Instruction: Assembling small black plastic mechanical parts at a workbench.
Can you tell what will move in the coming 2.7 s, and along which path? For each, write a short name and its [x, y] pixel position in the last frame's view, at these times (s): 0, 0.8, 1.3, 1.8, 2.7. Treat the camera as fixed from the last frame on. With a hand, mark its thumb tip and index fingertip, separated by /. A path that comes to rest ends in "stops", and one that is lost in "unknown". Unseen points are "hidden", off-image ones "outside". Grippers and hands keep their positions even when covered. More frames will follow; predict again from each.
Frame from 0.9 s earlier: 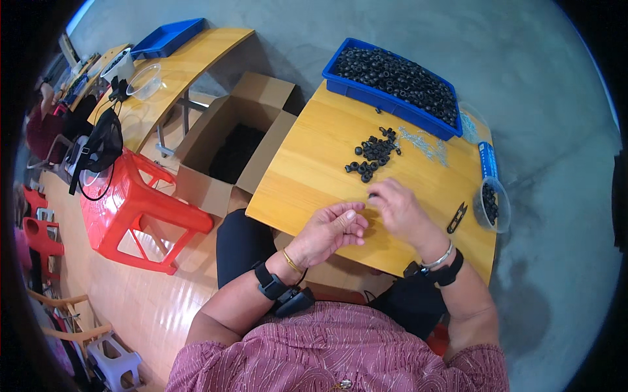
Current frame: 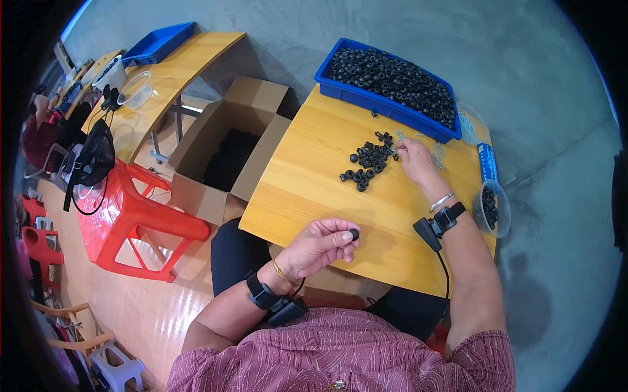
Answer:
right hand: [401, 151]/[400, 148] [398, 161]/[398, 149] [406, 148]/[403, 141] [398, 147]/[399, 145] [413, 166]/[408, 163]

